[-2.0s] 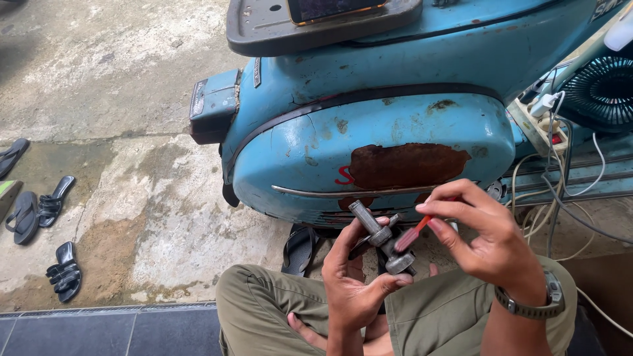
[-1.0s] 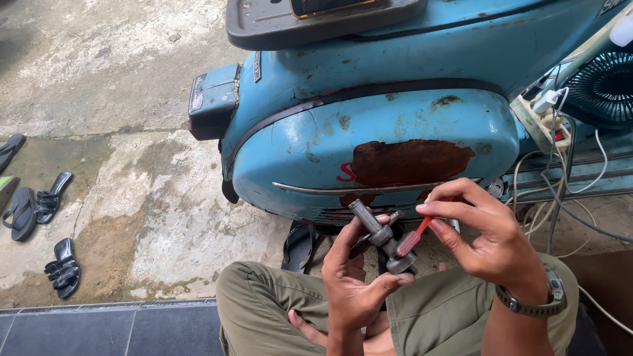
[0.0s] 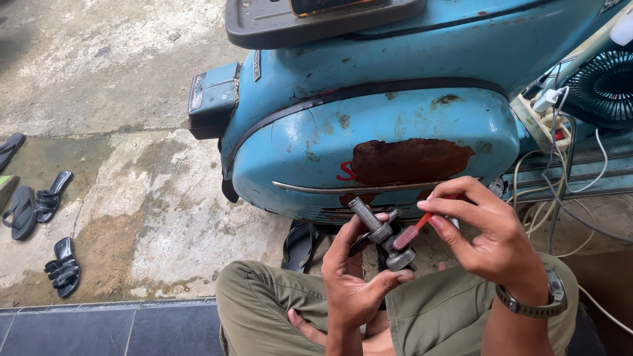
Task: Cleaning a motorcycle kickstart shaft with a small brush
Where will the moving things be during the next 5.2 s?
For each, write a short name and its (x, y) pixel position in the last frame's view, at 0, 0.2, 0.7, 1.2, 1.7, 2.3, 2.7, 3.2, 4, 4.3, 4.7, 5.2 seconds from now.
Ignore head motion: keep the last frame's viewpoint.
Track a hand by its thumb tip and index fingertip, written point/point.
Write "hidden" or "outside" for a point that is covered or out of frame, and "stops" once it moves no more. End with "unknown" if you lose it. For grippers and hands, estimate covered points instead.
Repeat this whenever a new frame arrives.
right hand: (435, 218)/(421, 205) (433, 220)/(418, 207) (432, 220)/(417, 208) (434, 219)/(420, 206) (436, 222)/(427, 206) (435, 221)/(428, 207) (436, 223)/(429, 208) (439, 224)/(432, 208) (439, 222)/(432, 208) (444, 220)/(435, 208) (441, 227)/(432, 212) (440, 218)/(431, 206)

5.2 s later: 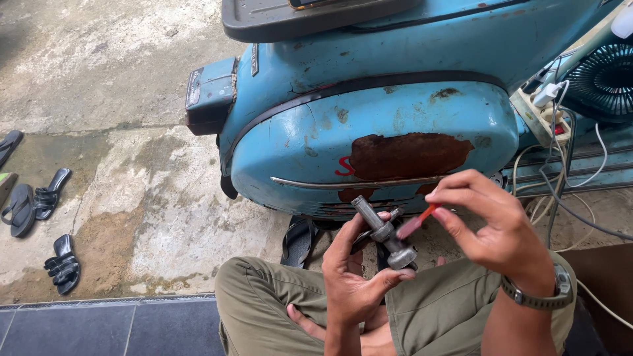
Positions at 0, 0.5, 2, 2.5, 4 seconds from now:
metal kickstart shaft with gear segment: (383, 231) (382, 231) (384, 236) (385, 241) (393, 248)
left hand: (413, 274)/(371, 209) (411, 271)/(373, 209) (412, 278)/(373, 212) (412, 288)/(376, 216) (412, 293)/(384, 219)
right hand: (438, 212)/(429, 201) (428, 222)/(417, 208) (434, 212)/(426, 199) (429, 219)/(419, 205) (429, 221)/(421, 207)

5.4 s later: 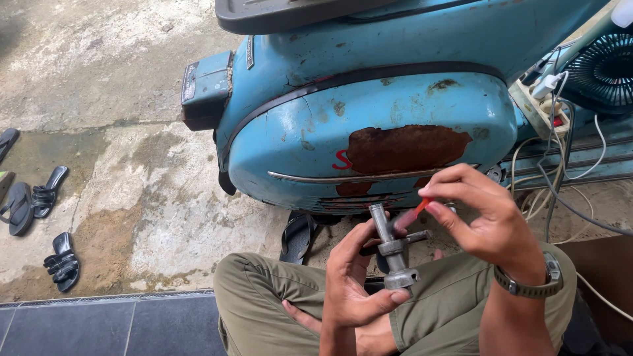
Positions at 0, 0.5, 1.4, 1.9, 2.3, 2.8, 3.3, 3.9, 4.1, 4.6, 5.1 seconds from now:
metal kickstart shaft with gear segment: (391, 247) (378, 234) (364, 228) (364, 228) (368, 229) (370, 230) (367, 231) (365, 230) (365, 227) stops
red toothbrush: (421, 206) (428, 204) (415, 204) (410, 218) (416, 212) (414, 217) (407, 216) (408, 218) (409, 221) (416, 212) (412, 215)
left hand: (403, 293)/(384, 217) (389, 281)/(371, 209) (386, 270)/(351, 207) (391, 268)/(349, 204) (392, 272)/(354, 205) (393, 275)/(360, 205) (389, 275)/(354, 205) (382, 273)/(352, 205) (383, 270)/(353, 204) (390, 271)/(360, 202) (386, 268)/(358, 199)
right hand: (430, 207)/(423, 194) (441, 203)/(433, 189) (426, 204)/(418, 194) (421, 218)/(413, 204) (424, 213)/(418, 201) (423, 219)/(415, 206) (413, 220)/(406, 208) (414, 223)/(400, 212) (418, 223)/(406, 213) (423, 215)/(417, 207) (423, 218)/(409, 208)

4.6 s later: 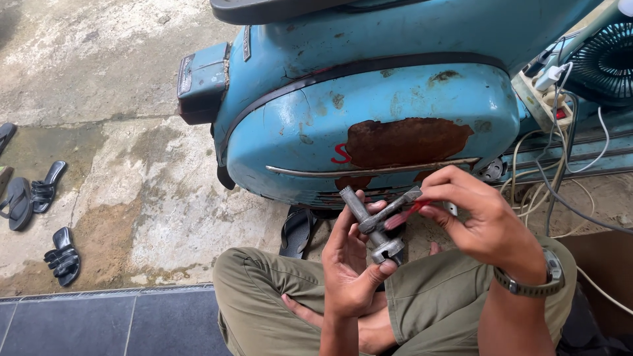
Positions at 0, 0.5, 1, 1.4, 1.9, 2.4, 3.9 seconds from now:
metal kickstart shaft with gear segment: (369, 223) (367, 221) (366, 223) (366, 223) (360, 219) (357, 219) (340, 216)
red toothbrush: (416, 207) (412, 210) (413, 207) (421, 205) (411, 206) (413, 201) (416, 188)
left hand: (390, 267)/(360, 197) (385, 264)/(357, 194) (382, 265)/(359, 204) (386, 270)/(361, 203) (377, 261)/(356, 200) (366, 255)/(356, 204) (341, 252)/(339, 205)
right hand: (423, 210)/(417, 202) (423, 213)/(409, 203) (422, 209)/(411, 198) (433, 204)/(424, 195) (421, 206)/(415, 192) (424, 202)/(418, 191) (422, 194)/(417, 181)

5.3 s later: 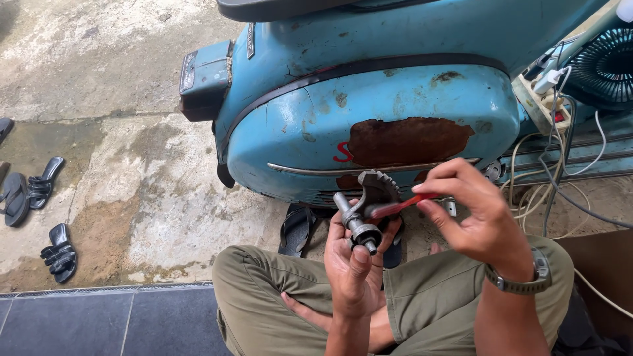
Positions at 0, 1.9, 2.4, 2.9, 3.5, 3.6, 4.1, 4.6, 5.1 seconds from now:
metal kickstart shaft with gear segment: (356, 215) (337, 211) (336, 212) (334, 211) (353, 211) (355, 212) (358, 213) (364, 215) (366, 216)
red toothbrush: (413, 200) hidden (375, 7) (402, 0) (422, 201) (426, 193) (441, 182) (423, 198) (448, 187)
left hand: (359, 252)/(355, 205) (343, 247)/(339, 200) (340, 249)/(337, 202) (339, 249)/(336, 201) (363, 241)/(352, 201) (365, 241)/(354, 202) (369, 245)/(356, 201) (377, 248)/(362, 203) (379, 252)/(362, 201)

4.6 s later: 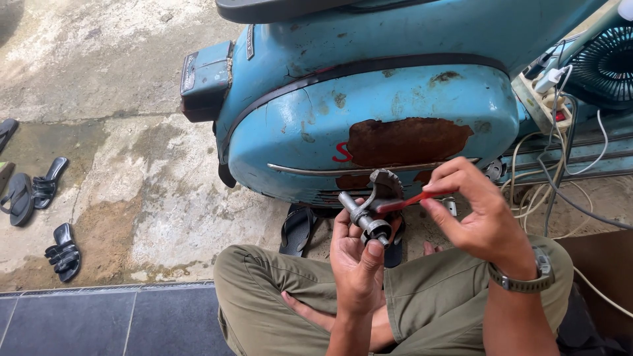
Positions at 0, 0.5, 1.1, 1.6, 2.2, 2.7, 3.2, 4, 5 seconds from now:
red toothbrush: (421, 197) (446, 186) (446, 186) (430, 198) (434, 196) (434, 193) (426, 201) (434, 189) (437, 191)
right hand: (426, 202)/(429, 193) (451, 191)/(456, 184) (452, 189)/(454, 182) (436, 201)/(438, 192) (441, 197)/(444, 188) (440, 195)/(445, 185) (433, 204)/(438, 195) (440, 192)/(445, 183) (444, 193)/(451, 185)

